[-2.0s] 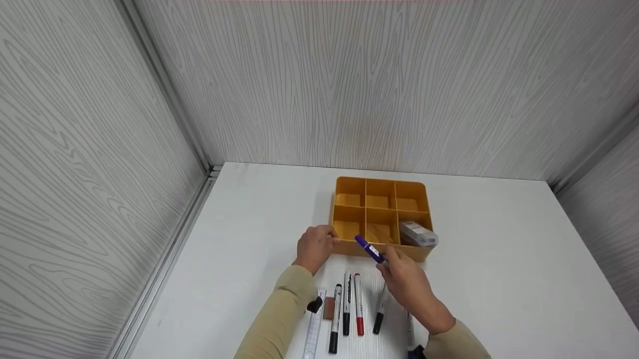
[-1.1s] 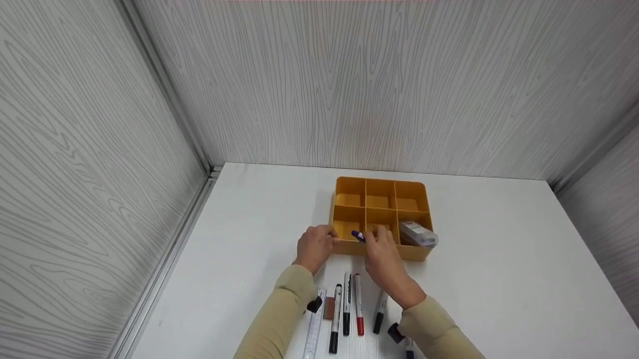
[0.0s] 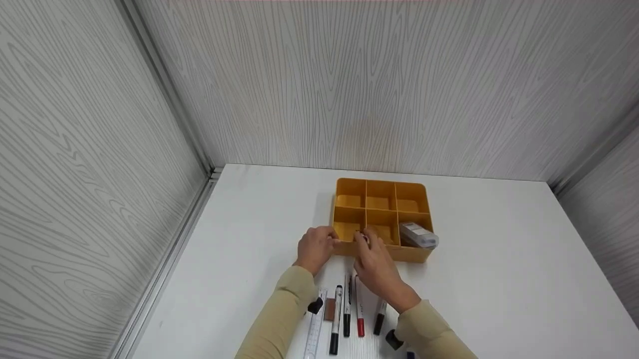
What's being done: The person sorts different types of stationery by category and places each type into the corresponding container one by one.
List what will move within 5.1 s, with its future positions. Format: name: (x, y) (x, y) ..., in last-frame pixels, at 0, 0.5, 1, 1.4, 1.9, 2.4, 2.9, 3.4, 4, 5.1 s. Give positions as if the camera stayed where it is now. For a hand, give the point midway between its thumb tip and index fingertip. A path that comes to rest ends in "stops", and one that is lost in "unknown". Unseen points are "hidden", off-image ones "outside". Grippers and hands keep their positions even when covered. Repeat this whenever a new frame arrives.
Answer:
purple pen with white ends: hidden hidden (437, 346) (437, 346) (431, 324) (429, 315) (425, 302) (418, 287) (403, 271) (359, 233)
right hand: (352, 239) (373, 249) (405, 269) (420, 291) (417, 305) (419, 303) (419, 292) (411, 280) (392, 263) (357, 235)

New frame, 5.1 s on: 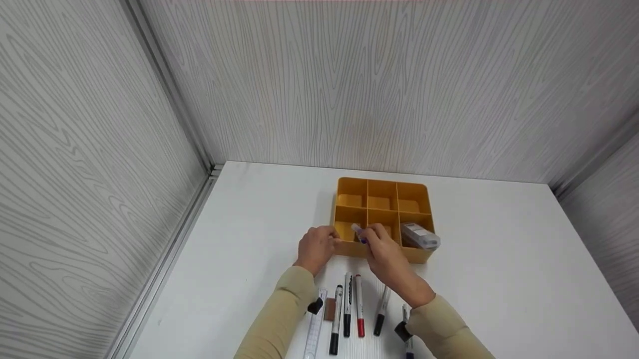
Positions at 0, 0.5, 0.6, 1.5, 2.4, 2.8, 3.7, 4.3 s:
right hand: (359, 235) (349, 232) (349, 233) (344, 235) (384, 246) (400, 272) (395, 323) (402, 318)

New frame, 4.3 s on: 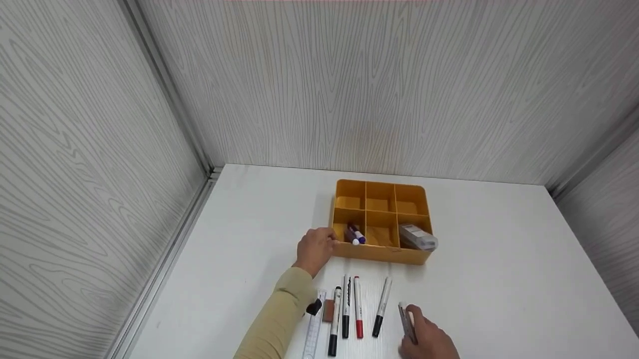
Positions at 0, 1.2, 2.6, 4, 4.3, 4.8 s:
white marker with dark blue cap: (408, 327) (391, 264) (357, 236) (349, 230) stops
right hand: (401, 319) (390, 264) (353, 235) (345, 237) (356, 243) (383, 260)

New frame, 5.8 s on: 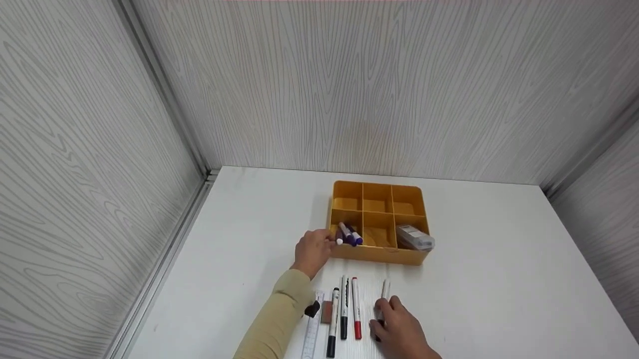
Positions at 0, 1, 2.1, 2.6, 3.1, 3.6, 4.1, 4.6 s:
white marker with black cap: (383, 302) (379, 278) (359, 235) (351, 232) stops
right hand: (367, 309) (379, 287) (358, 246) (352, 238) (348, 236) (344, 233) (351, 235) (360, 265)

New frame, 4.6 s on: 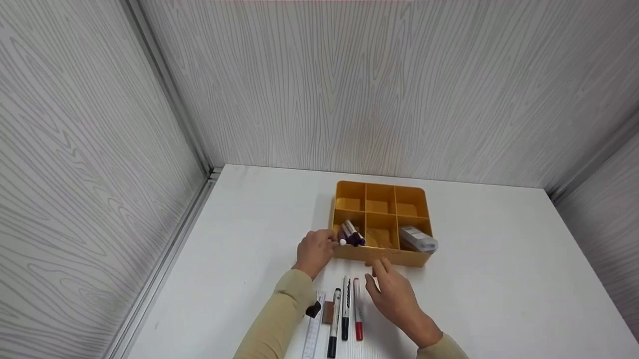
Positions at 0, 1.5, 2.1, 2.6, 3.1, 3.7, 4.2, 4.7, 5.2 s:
white marker with red cap: (357, 309) (361, 300) (361, 299) (364, 284) (365, 256) (359, 234) (354, 230) (352, 228) (344, 233)
right hand: (362, 266) (350, 312) (354, 308) (364, 294) (366, 264) (359, 242) (351, 235) (348, 232) (345, 233)

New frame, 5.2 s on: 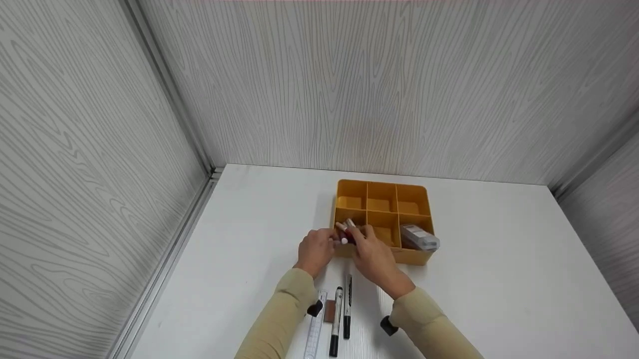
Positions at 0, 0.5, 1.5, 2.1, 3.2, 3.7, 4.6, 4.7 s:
black-capped marker with bold lettering: (347, 306) (347, 306) (347, 306) (351, 301) (358, 288) (361, 262) (366, 231) (365, 230)
right hand: (346, 232) (351, 238) (342, 301) (340, 310) (358, 297) (362, 276) (367, 237) (366, 236)

